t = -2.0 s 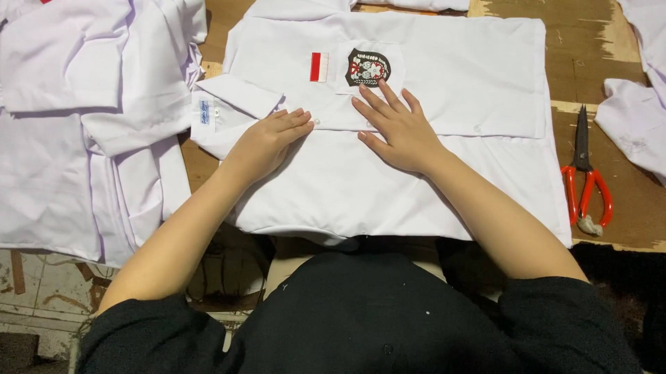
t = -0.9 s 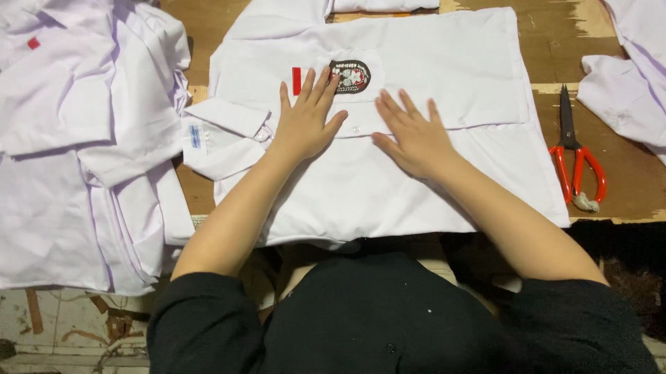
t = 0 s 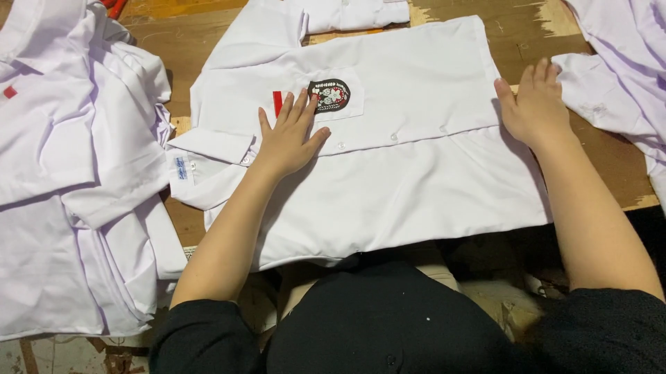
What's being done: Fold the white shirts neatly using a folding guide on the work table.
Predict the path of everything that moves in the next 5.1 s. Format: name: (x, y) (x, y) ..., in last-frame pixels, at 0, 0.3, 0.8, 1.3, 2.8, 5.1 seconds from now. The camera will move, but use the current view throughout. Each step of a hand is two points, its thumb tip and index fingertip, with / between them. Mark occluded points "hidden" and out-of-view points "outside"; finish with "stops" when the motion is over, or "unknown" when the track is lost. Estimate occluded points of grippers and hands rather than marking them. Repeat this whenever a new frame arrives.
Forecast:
white school shirt with badge and flag patch: (359, 145) (359, 145) (359, 145) (347, 154) (356, 147) (341, 108)
left hand: (326, 128)/(315, 94) (313, 93)/(291, 62) (242, 76)/(212, 59) (195, 82)/(195, 81) (210, 41)/(209, 65) (246, 69)/(212, 30)
right hand: (502, 80)/(533, 66) (431, 81)/(441, 57) (497, 25)/(492, 33) (466, 21)/(470, 23) (294, 11)/(308, 7) (564, 26)/(575, 2)

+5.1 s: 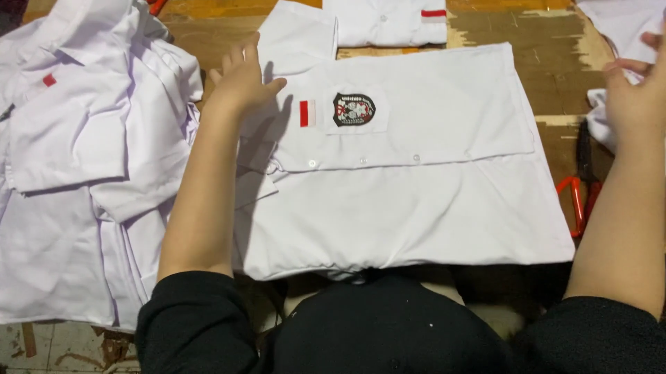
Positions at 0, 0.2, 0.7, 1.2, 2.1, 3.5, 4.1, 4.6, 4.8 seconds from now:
white school shirt with badge and flag patch: (385, 161) (385, 161) (385, 161) (385, 161) (406, 150) (396, 129) stops
left hand: (284, 83)/(255, 42) (308, 156)/(280, 115) (278, 164)/(264, 137) (242, 240)/(219, 240) (238, 226)/(241, 250) (220, 226)/(220, 225) (329, 180)/(313, 149) (316, 164)/(292, 130) (311, 163)/(290, 132)
right hand: (614, 67)/(628, 44) (488, 148)/(495, 118) (505, 167)/(509, 139) (569, 175)/(567, 160) (562, 197)/(572, 204) (665, 94)/(652, 95) (465, 146)/(468, 113) (484, 101)/(500, 70) (501, 106)/(525, 78)

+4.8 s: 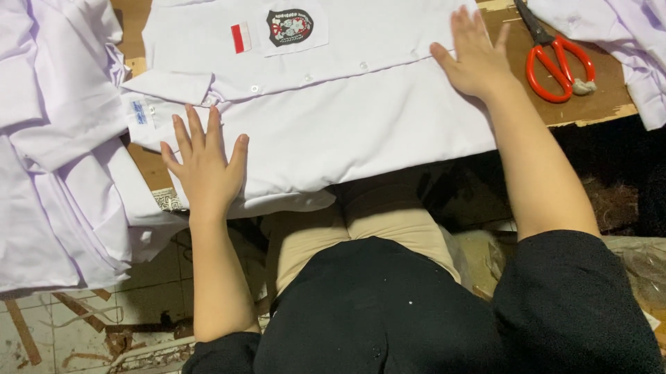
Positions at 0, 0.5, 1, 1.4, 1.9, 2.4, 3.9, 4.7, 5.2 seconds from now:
white school shirt with badge and flag patch: (333, 83) (333, 83) (333, 83) (333, 83) (325, 87) (325, 89) (316, 97) (338, 102) (339, 112)
left hand: (240, 136)/(213, 107) (239, 138)/(212, 110) (244, 139)/(212, 116) (173, 191)/(174, 182) (205, 219)/(214, 214) (215, 224)/(220, 210) (130, 162)/(134, 151) outside (136, 169)/(148, 159)
right hand: (431, 42)/(454, 8) (434, 65)/(455, 31) (412, 144)/(414, 113) (556, 136)/(569, 123) (529, 127)/(534, 138) (533, 131)/(523, 151) unknown

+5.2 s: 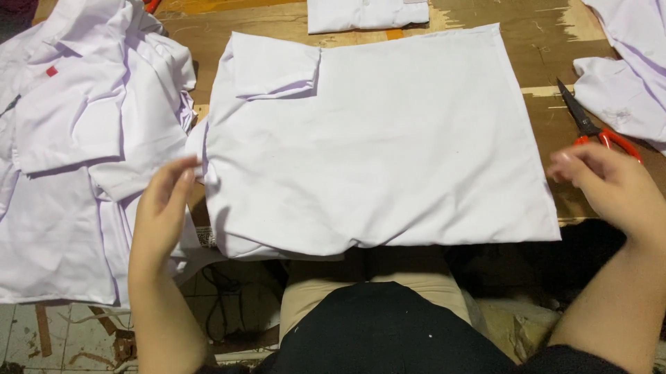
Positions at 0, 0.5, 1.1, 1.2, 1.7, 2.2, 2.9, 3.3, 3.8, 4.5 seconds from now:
left hand: (191, 171)/(201, 163) (242, 242)/(237, 265) (248, 243)/(242, 250) (253, 240)/(250, 251) (238, 249)/(243, 246) (237, 240)/(245, 237) (215, 240)/(217, 233) (249, 182)/(243, 156) (215, 187)/(226, 161) (223, 181)/(230, 163)
right hand: (559, 156)/(552, 160) (555, 210)/(550, 227) (566, 202)/(574, 208) (566, 199)/(577, 208) (578, 196)/(588, 201) (260, 266)/(243, 229) (417, 160)/(432, 129) (278, 164)/(270, 136) (284, 160)/(285, 160) (297, 199)/(298, 198)

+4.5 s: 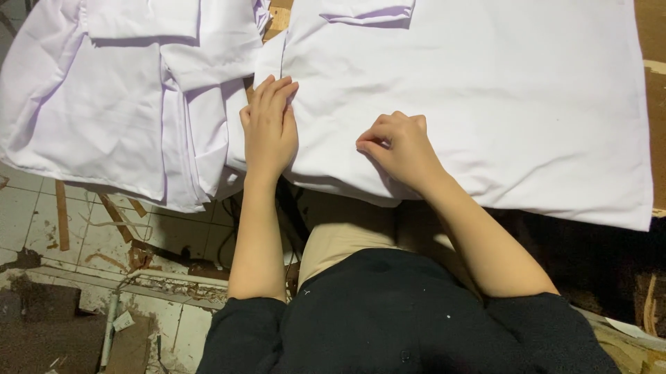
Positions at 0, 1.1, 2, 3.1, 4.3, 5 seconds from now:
left hand: (288, 108)/(298, 90) (301, 110)/(267, 68) (273, 103)/(267, 81) (262, 114)/(257, 93) (281, 174)/(251, 140) (299, 146)/(275, 112)
right hand: (361, 144)/(362, 144) outside (486, 142)/(492, 101) (542, 28)/(571, 6) (433, 118)/(446, 80) (439, 122)/(452, 84)

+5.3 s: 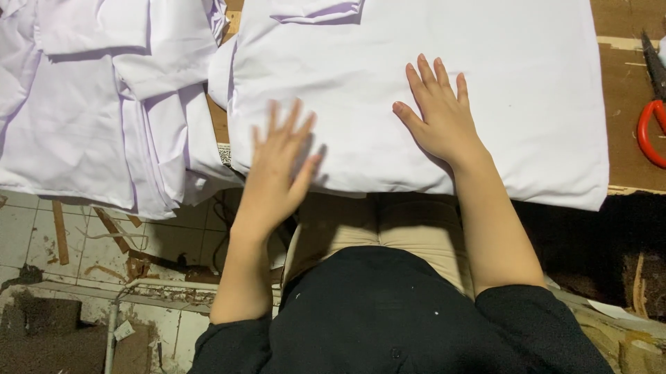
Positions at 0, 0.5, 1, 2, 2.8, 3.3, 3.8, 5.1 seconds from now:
white school shirt with badge and flag patch: (413, 81) (413, 81) (413, 81) (414, 94) (411, 97) (416, 72) stops
left hand: (312, 153)/(302, 112) (338, 151)/(340, 152) (239, 169)/(252, 186) (255, 200)/(245, 191) (268, 253)/(276, 254) (262, 68)/(281, 61) (243, 137)/(236, 120) (296, 82)/(277, 88)
right hand: (397, 104)/(409, 67) (395, 106)/(407, 68) (395, 105)/(405, 69) (621, 203)/(637, 205) (625, 213)/(617, 206) (635, 128)/(655, 124) (618, 138)/(621, 141) (611, 112)/(611, 117)

